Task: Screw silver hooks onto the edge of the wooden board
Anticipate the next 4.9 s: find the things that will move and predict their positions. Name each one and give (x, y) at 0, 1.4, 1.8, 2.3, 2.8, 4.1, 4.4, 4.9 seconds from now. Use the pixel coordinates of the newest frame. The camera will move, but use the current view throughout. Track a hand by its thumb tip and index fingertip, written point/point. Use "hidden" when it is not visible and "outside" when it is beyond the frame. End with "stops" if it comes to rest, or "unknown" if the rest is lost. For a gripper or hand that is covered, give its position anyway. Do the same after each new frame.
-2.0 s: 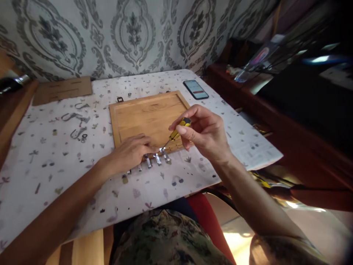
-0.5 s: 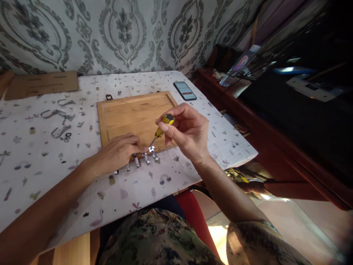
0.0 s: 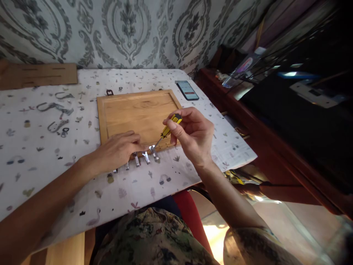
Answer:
left hand: (139, 150)/(148, 153) (127, 143)/(132, 143) (148, 168)/(142, 151) (146, 161)/(143, 152) (146, 163)/(142, 151) (74, 122)/(77, 130) (69, 122)/(73, 129) (139, 142)/(137, 145)
right hand: (164, 122)/(173, 119) (158, 124)/(165, 120) (160, 124)/(165, 121) (160, 123)/(166, 121) (159, 124)/(165, 122) (159, 124)/(164, 122) (160, 124)/(165, 122) (160, 124)/(166, 120)

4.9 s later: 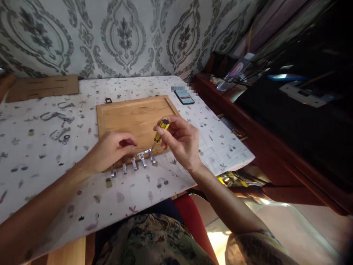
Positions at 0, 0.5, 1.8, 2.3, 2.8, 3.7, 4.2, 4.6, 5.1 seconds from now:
yellow and black screwdriver: (159, 133) (161, 134) (161, 135) (160, 135) (160, 135) (159, 135) (171, 179) (171, 191) (171, 191)
left hand: (136, 146)/(134, 149) (147, 152)/(149, 156) (148, 154)/(148, 158) (149, 154)/(148, 158) (150, 154)/(151, 158) (139, 152)/(150, 158) (136, 152)/(143, 161) (136, 151)/(147, 159) (130, 150)/(146, 156)
right hand: (152, 129)/(159, 125) (156, 128)/(162, 125) (155, 130)/(162, 127) (154, 131)/(160, 127) (152, 131)/(160, 127) (153, 130)/(161, 126) (167, 187)/(169, 175) (174, 204)/(177, 199) (172, 193)/(170, 193)

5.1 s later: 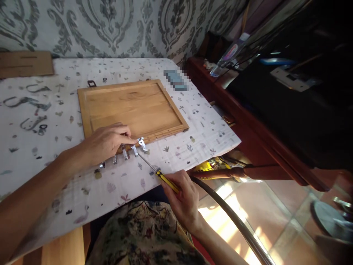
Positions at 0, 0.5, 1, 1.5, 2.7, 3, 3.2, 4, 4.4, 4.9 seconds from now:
yellow and black screwdriver: (163, 177) (171, 175) (173, 129) (164, 125) stops
right hand: (164, 179)/(163, 179) (171, 175)/(170, 177) (176, 132)/(175, 132) (167, 129)/(165, 126) (157, 146)/(156, 150) (156, 147)/(154, 150) (157, 148)/(157, 151) (143, 141)/(141, 145) stops

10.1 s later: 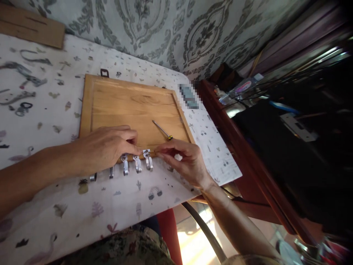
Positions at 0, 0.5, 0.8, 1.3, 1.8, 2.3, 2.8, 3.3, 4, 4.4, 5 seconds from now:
yellow and black screwdriver: (169, 138) (170, 141) (177, 141) (199, 146) (195, 144) (194, 143) (183, 138) (181, 134) (183, 138) (181, 135) (185, 139)
left hand: (126, 146)/(139, 159) (126, 148)/(137, 160) (121, 146)/(138, 158) (125, 146)/(140, 157) (135, 152)/(139, 160) (139, 151)/(140, 158) (137, 154)/(144, 160) (140, 155)/(142, 159) (137, 152)/(143, 158) (138, 154)/(144, 160) (139, 155)/(144, 158)
right hand: (158, 153)/(156, 151) (179, 152)/(179, 145) (188, 145)/(189, 144) (222, 141)/(210, 142) (214, 139)/(204, 141) (193, 143)/(196, 142) (183, 138)/(178, 129) (191, 127)/(178, 108) (177, 134)/(184, 127) (183, 129)/(180, 117) (183, 139)/(187, 131)

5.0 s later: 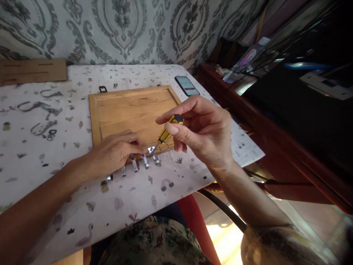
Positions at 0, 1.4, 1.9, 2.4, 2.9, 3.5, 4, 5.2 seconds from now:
yellow and black screwdriver: (168, 131) (168, 133) (167, 134) (166, 133) (169, 129) (168, 130) (162, 129) (159, 130)
right hand: (159, 132)/(172, 124) (162, 131)/(168, 125) (160, 134)/(171, 127) (160, 131)/(168, 126) (167, 119)/(177, 116) (162, 127)/(175, 120) (163, 127)/(157, 106) (151, 127)/(156, 118)

